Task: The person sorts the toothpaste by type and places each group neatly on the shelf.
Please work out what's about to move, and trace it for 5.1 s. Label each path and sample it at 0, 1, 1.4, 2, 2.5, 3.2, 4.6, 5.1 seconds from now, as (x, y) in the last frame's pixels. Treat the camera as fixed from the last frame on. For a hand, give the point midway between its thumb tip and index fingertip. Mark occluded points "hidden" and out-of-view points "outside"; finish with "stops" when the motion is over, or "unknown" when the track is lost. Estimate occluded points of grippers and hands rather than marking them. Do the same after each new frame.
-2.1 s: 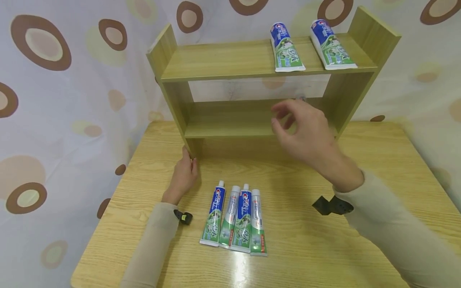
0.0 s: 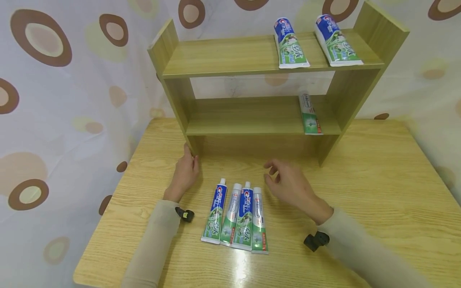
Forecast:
silver and green toothpaste tube: (259, 221) (259, 221) (259, 221) (261, 224) (266, 226) (269, 220) (280, 180) (285, 167)
right hand: (269, 172) (259, 192) (259, 196) (257, 201) (256, 203) (259, 195) (269, 156) (273, 143)

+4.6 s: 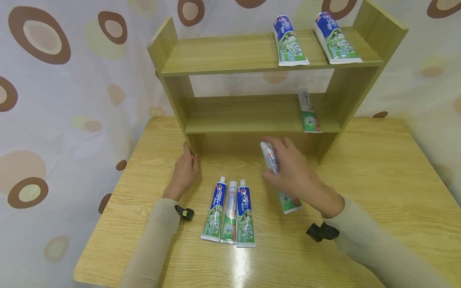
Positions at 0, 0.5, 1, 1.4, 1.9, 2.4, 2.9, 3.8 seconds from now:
silver and green toothpaste tube: (279, 178) (284, 164) (285, 151) (282, 141) (280, 128) (280, 118) (276, 113) (277, 113)
right hand: (268, 155) (272, 142) (276, 128) (274, 119) (272, 107) (274, 98) (271, 95) (274, 100)

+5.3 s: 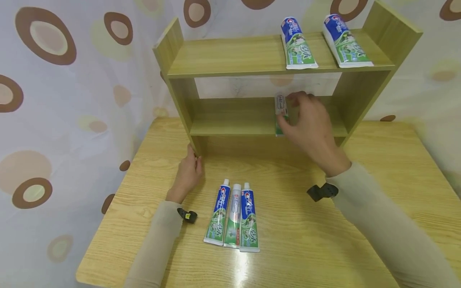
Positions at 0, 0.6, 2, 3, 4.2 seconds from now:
right hand: (288, 110) (280, 134) (253, 177) (249, 193) (249, 198)

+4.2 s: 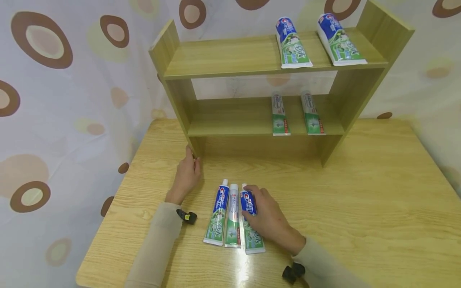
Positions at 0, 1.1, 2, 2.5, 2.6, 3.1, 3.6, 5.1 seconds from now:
blue and green Crest toothpaste tube: (251, 220) (247, 174) (242, 140) (235, 114) (233, 107) (233, 89) (231, 69) (239, 48)
right hand: (248, 198) (244, 153) (245, 118) (239, 89) (239, 83) (239, 62) (237, 42) (246, 37)

